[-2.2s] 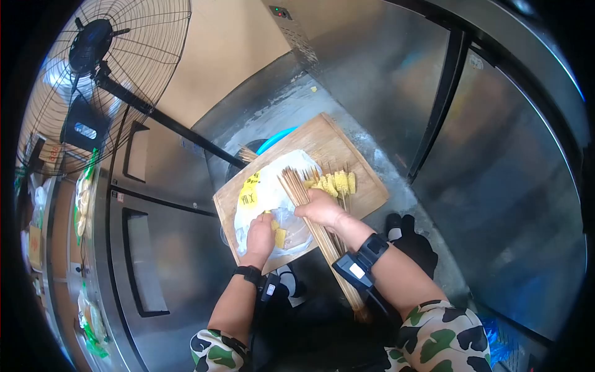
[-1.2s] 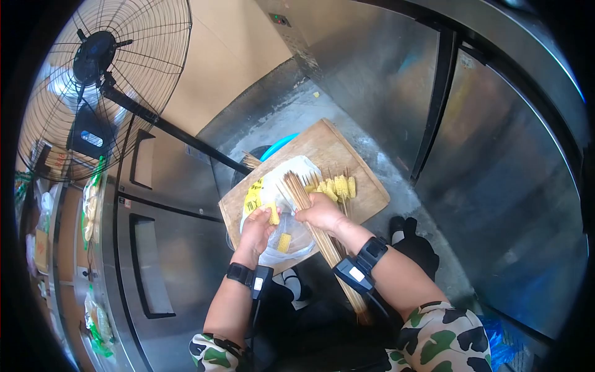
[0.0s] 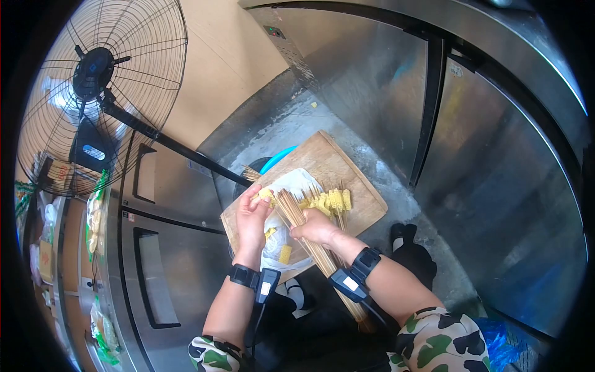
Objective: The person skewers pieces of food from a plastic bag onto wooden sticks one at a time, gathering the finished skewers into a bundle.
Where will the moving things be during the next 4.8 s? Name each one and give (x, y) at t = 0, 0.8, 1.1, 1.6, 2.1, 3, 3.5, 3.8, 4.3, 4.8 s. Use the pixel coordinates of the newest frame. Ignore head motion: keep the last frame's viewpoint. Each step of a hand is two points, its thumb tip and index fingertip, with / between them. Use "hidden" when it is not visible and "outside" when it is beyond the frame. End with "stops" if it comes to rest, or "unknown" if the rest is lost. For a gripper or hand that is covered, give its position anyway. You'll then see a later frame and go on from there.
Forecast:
bundle of wooden skewers: (319, 254) (320, 255) (324, 255) (323, 254) (321, 255) (319, 255) (317, 256) (317, 256) (322, 255) (333, 257)
yellow food slice: (265, 195) (281, 216) (289, 216) (288, 217) (286, 218) (285, 217) (282, 219) (283, 219) hidden hidden
yellow food slice: (285, 254) (285, 254) (285, 254) (284, 247) (252, 213) (260, 200) (258, 207) (265, 210) (285, 220) (294, 215)
left hand: (266, 197)/(262, 187) (272, 207)/(277, 206) (282, 228)/(282, 225) (289, 250)/(285, 247) (251, 212)/(259, 218) (257, 200)/(260, 188) (252, 203)/(251, 191) (254, 202)/(261, 198) (278, 222)/(279, 218) (317, 249)/(323, 245)
right hand: (292, 233)/(293, 229) (291, 233)/(291, 228) (297, 229)/(301, 220) (296, 230)/(298, 222) (292, 233)/(294, 224) (290, 236)/(292, 226) (288, 239)/(289, 227) (289, 238)/(290, 226) (295, 234)/(296, 222) (308, 227)/(310, 208)

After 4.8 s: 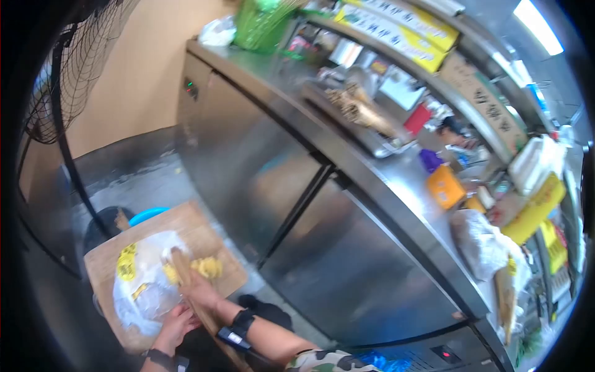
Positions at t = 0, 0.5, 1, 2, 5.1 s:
bundle of wooden skewers: (206, 316) (204, 315) (208, 331) (208, 331) hidden
left hand: (192, 308)/(195, 305) (193, 315)/(210, 313) (198, 321)/(207, 318) (200, 330)/(208, 324) unknown
right hand: (181, 287)/(181, 270) (176, 288)/(179, 275) (198, 319)/(198, 292) (198, 318)/(195, 299) unknown

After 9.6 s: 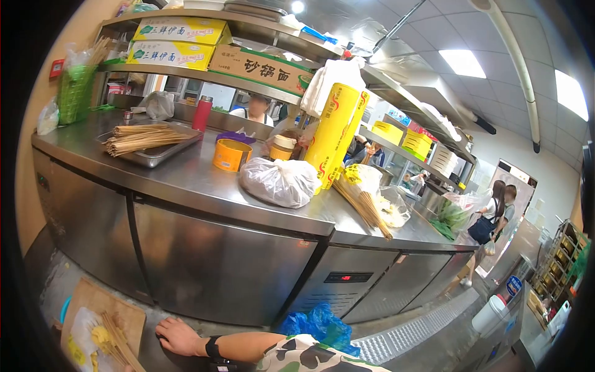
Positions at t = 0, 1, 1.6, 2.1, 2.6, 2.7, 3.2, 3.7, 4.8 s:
bundle of wooden skewers: hidden (125, 350) outside (135, 369) (124, 366) (124, 364) (111, 351) (116, 344) (127, 327)
right hand: (165, 340)/(163, 333) (162, 341)/(159, 334) (159, 342)/(156, 336) (154, 345)/(151, 339) (152, 351)/(146, 347) (121, 335)/(116, 334) (89, 334)/(89, 326) (100, 325)/(98, 316) (98, 312)/(102, 318)

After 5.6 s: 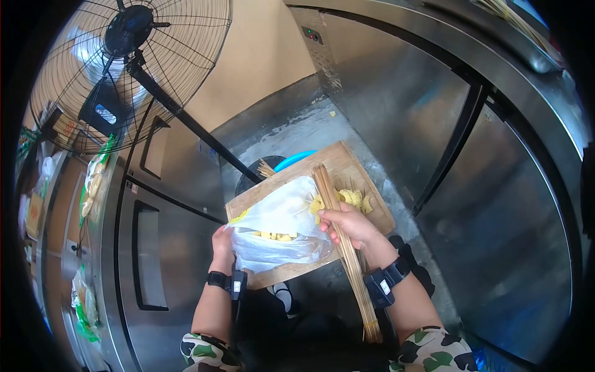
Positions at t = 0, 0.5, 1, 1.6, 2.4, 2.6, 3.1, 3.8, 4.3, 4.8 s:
bundle of wooden skewers: (348, 251) (349, 246) (349, 239) (348, 240) (346, 234) (345, 235) (344, 236) (349, 250) stops
yellow food slice: hidden hidden hidden hidden hidden hidden hidden (271, 212) (279, 218) (288, 211)
left hand: (233, 229)/(234, 224) (300, 233)/(304, 227) (307, 216)/(307, 198) (313, 214)/(313, 203) (304, 204)/(300, 191) (297, 204)/(296, 194) (309, 216)/(311, 209) (273, 214)/(272, 211) (275, 215)/(279, 216) (289, 210)/(292, 202)
right hand: (320, 212)/(322, 216) (326, 207)/(327, 212) (330, 202)/(330, 205) (329, 202)/(328, 206) (327, 203)/(327, 205) (326, 204)/(326, 206) (324, 203)/(324, 205) (322, 220)/(323, 221) (320, 226)/(319, 225) (324, 225)/(321, 216)

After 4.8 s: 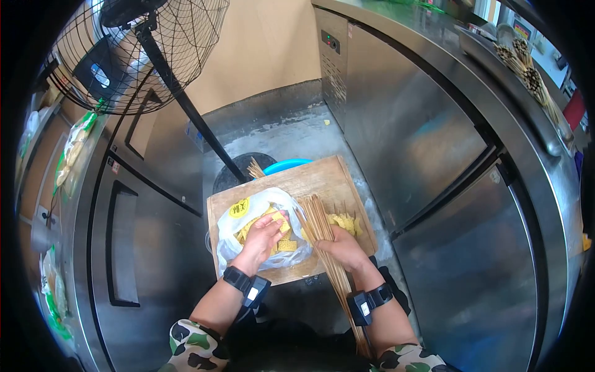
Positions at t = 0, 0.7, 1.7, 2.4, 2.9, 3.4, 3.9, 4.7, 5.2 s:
yellow food slice: (280, 221) (283, 210) (286, 205) (296, 224) (305, 231) stops
yellow food slice: (287, 246) (287, 246) (287, 246) (287, 246) (292, 245) (276, 212) (273, 212) (283, 204) (289, 214)
left hand: (281, 221)/(285, 213) (282, 209)/(282, 204) (288, 209)/(288, 201) (291, 216)/(296, 215) (285, 248)/(290, 241) (278, 213)/(278, 210) (266, 201)/(270, 208) (285, 204)/(287, 199) (292, 219)/(293, 209)

